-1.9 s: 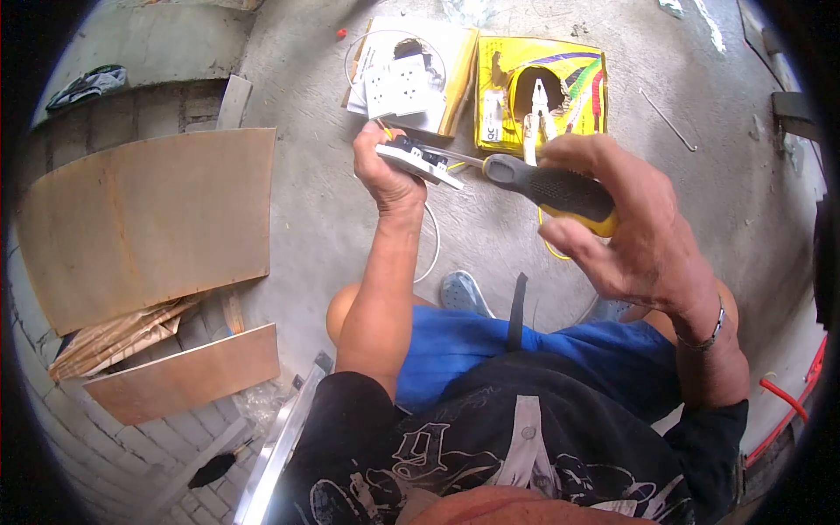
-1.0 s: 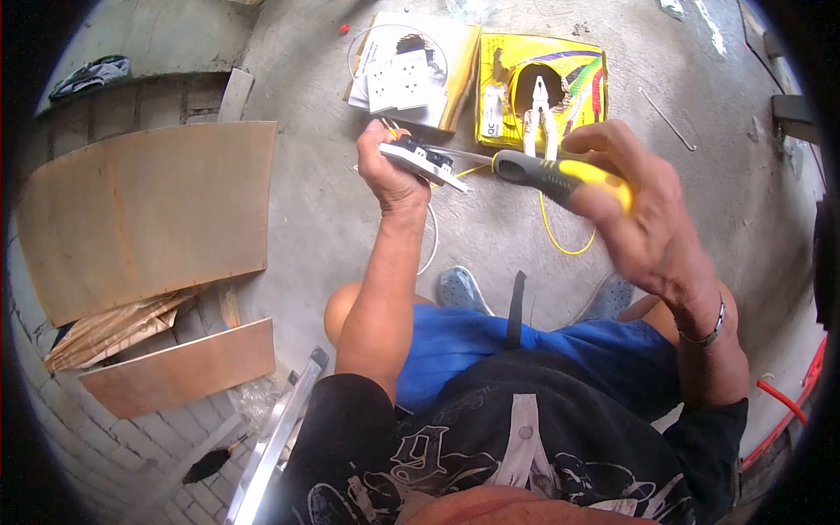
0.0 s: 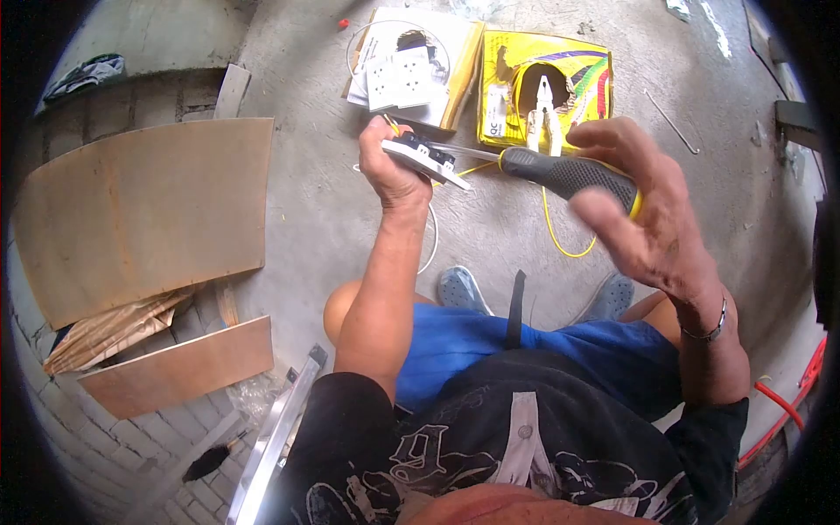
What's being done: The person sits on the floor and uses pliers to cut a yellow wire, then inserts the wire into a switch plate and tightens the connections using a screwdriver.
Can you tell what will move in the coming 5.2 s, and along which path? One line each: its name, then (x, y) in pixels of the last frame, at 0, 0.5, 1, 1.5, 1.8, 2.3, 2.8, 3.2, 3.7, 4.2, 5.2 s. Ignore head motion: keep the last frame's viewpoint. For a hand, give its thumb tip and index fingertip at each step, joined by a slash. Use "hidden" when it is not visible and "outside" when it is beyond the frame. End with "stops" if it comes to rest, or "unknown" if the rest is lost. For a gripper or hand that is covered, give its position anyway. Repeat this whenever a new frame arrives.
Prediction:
white switch plate with two black modules: (425, 160) (425, 155) (417, 156) (423, 153) (430, 163) (432, 164) (438, 152) (452, 154) (475, 166) (497, 178) (499, 174)
gray and yellow screwdriver: (528, 164) (526, 142) (585, 98) (636, 162) (616, 137) stops
yellow wire: (547, 217) (547, 209) (543, 197) (552, 193) (546, 185) (529, 147) (551, 154) (535, 198) (557, 237) (629, 144) (624, 146)
left hand: (372, 123)/(388, 138) (370, 117)/(390, 130) (367, 115)/(392, 126) (379, 104)/(407, 117) (391, 109)/(420, 124) (390, 117)/(418, 131) (353, 125)/(438, 97) (362, 113)/(459, 94) unknown
right hand: (596, 214)/(579, 135) (567, 180)/(574, 135) (643, 114)/(630, 90) (637, 155)/(643, 162) (528, 112)/(534, 105) (472, 132)/(462, 157) (479, 128)/(486, 156) (558, 147)/(534, 131) (545, 182)/(542, 178) (539, 182)/(539, 174) (529, 171)/(533, 170)

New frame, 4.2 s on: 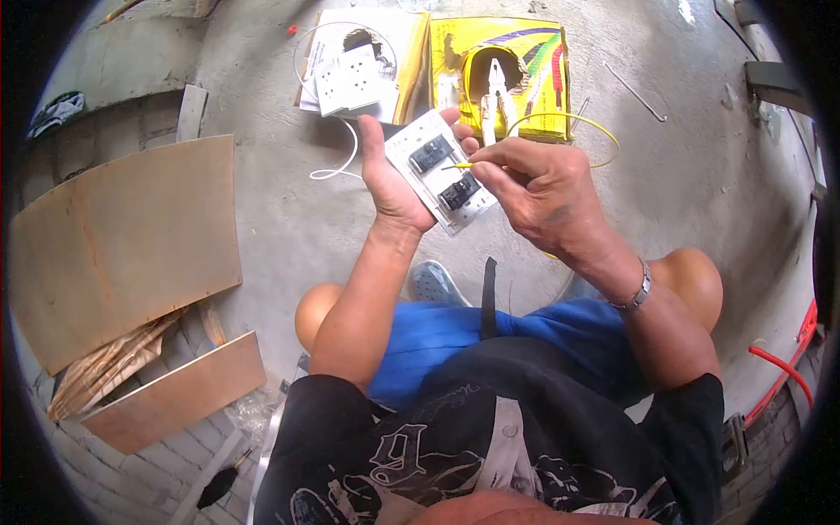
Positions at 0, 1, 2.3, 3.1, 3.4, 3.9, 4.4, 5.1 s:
yellow wire: (577, 118) (573, 121) (568, 156) (519, 236) (569, 129) (579, 133) (595, 136) (515, 262)
left hand: (350, 118)/(452, 114) (357, 115)/(455, 108) (390, 105)/(445, 106) (375, 105)/(452, 116) (382, 109)/(460, 123) (374, 118)/(444, 126) (386, 115)/(462, 121) (402, 126)/(445, 137)
right hand: (481, 172)/(481, 163) (471, 161)/(477, 159) (469, 159)/(476, 160) (478, 144)/(468, 149) (481, 139)/(469, 156) (503, 176)/(498, 184) (502, 177)/(506, 194) (493, 181)/(489, 202)

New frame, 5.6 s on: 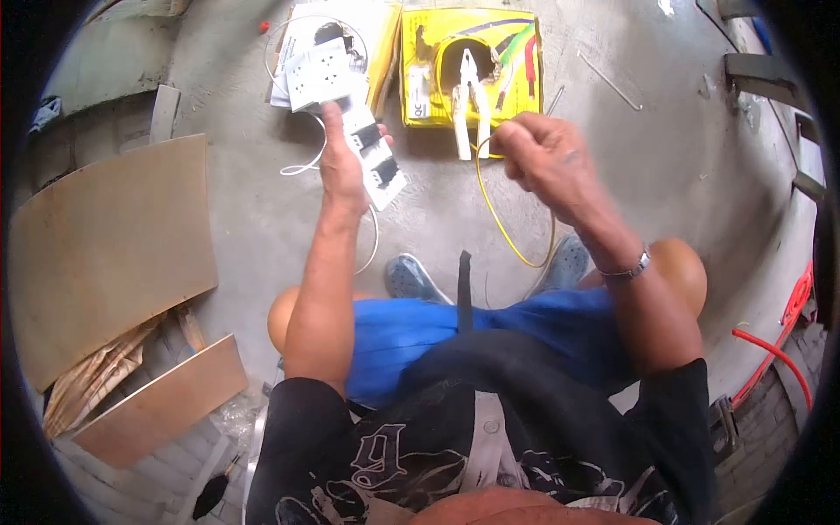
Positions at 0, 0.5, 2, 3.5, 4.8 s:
white switch plate with two black modules: (374, 155) (424, 96) (414, 98) stops
yellow wire: (499, 220) (477, 238) (537, 161) (433, 140) hidden
left hand: (323, 109)/(370, 114) (385, 67)/(405, 74) (466, 109)/(471, 106) (378, 147)/(399, 139) unknown
right hand: (503, 131)/(500, 152) (518, 138)/(506, 154) (469, 146)/(461, 164) (483, 197)/(497, 191) (738, 357)/(722, 362)

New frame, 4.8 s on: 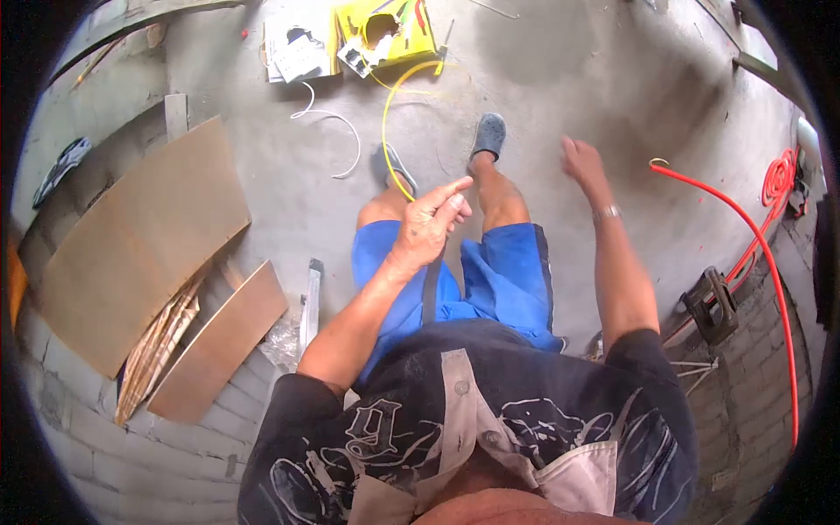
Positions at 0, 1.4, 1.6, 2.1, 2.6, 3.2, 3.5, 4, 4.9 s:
yellow wire: (385, 129) (349, 124) (319, 130) (586, 441) (539, 503) (529, 503) (541, 508) outside outside
white-handled pliers: (378, 50) (387, 78) (475, 148) (758, 438) outside (576, 512) (592, 512) (617, 506) (594, 469)
left hand: (459, 197)/(467, 184) (370, 152)/(380, 156) (407, 180)/(419, 185) (547, 473)/(566, 422) (520, 518)/(536, 490) (520, 516)/(529, 492) (533, 524)/(538, 498) outside outside
right hand: (563, 142)/(566, 153) (447, 105)/(440, 116) (526, 234)/(483, 211) (695, 447)/(681, 401) (586, 524)/(581, 463) (578, 487)/(577, 453) (591, 484)/(599, 455) (599, 480)/(631, 439) (577, 450)/(597, 417)

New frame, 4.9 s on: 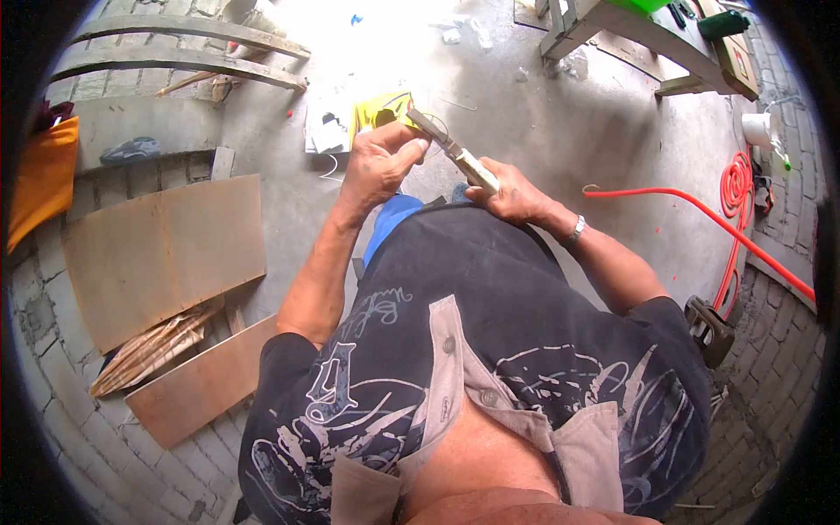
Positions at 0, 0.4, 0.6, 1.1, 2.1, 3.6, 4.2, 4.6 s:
yellow wire: (423, 133) (415, 133) (425, 131) (429, 159) (418, 168) (428, 154) (429, 158) (434, 152)
white-handled pliers: (453, 150) (448, 150) (457, 151) (452, 161) (467, 190) (473, 184) (474, 178) (492, 189)
left hand: (422, 145)/(429, 146) (417, 146)/(425, 141) (426, 147)/(428, 149) (421, 156)/(425, 161) (413, 170)/(416, 171) (428, 162)/(428, 166) (427, 163)/(428, 165) (433, 161)/(434, 158)
right hand: (469, 193)/(477, 185) (464, 188)/(477, 175) (469, 179)/(484, 168) (471, 198)/(486, 187) (488, 227)/(481, 204) (496, 221)/(489, 202) (497, 217)/(497, 201) (510, 212)/(513, 215)

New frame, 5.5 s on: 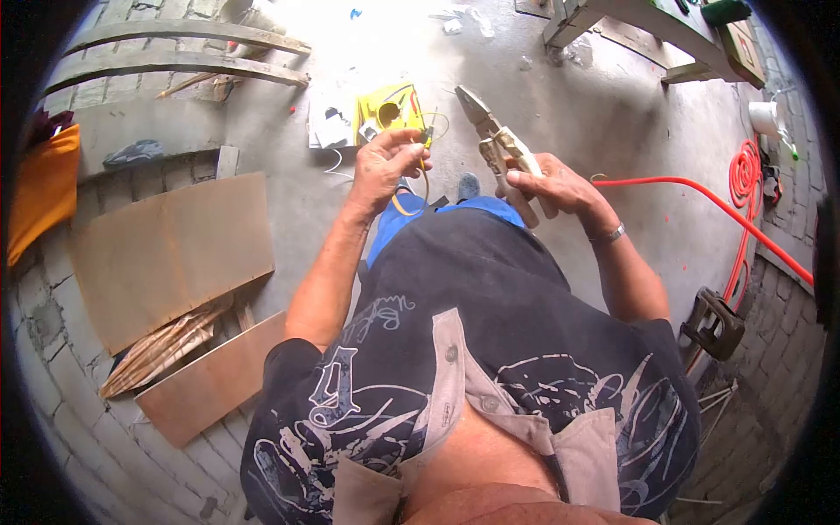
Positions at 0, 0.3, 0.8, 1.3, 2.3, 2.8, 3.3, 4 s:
yellow wire: (425, 186) (429, 184) (436, 145) (439, 140) (398, 168) (362, 169) (395, 150) (392, 151)
white-handled pliers: (500, 144) (491, 145) (463, 117) (476, 114) (428, 127) (412, 93) (399, 99) (400, 103)
left hand: (418, 147)/(419, 136) (423, 145)/(423, 135) (410, 118)/(412, 111) (400, 119)/(426, 121) (371, 154)/(372, 156) (368, 185)/(374, 187) (393, 155)/(397, 158) (378, 126)/(380, 128)
right hand: (509, 178)/(504, 183) (500, 182)/(499, 184) (460, 144)/(439, 138) (471, 133)/(455, 131) (422, 152)/(425, 158) (409, 99)/(424, 109) (398, 104)/(405, 104) (385, 123)/(390, 128)

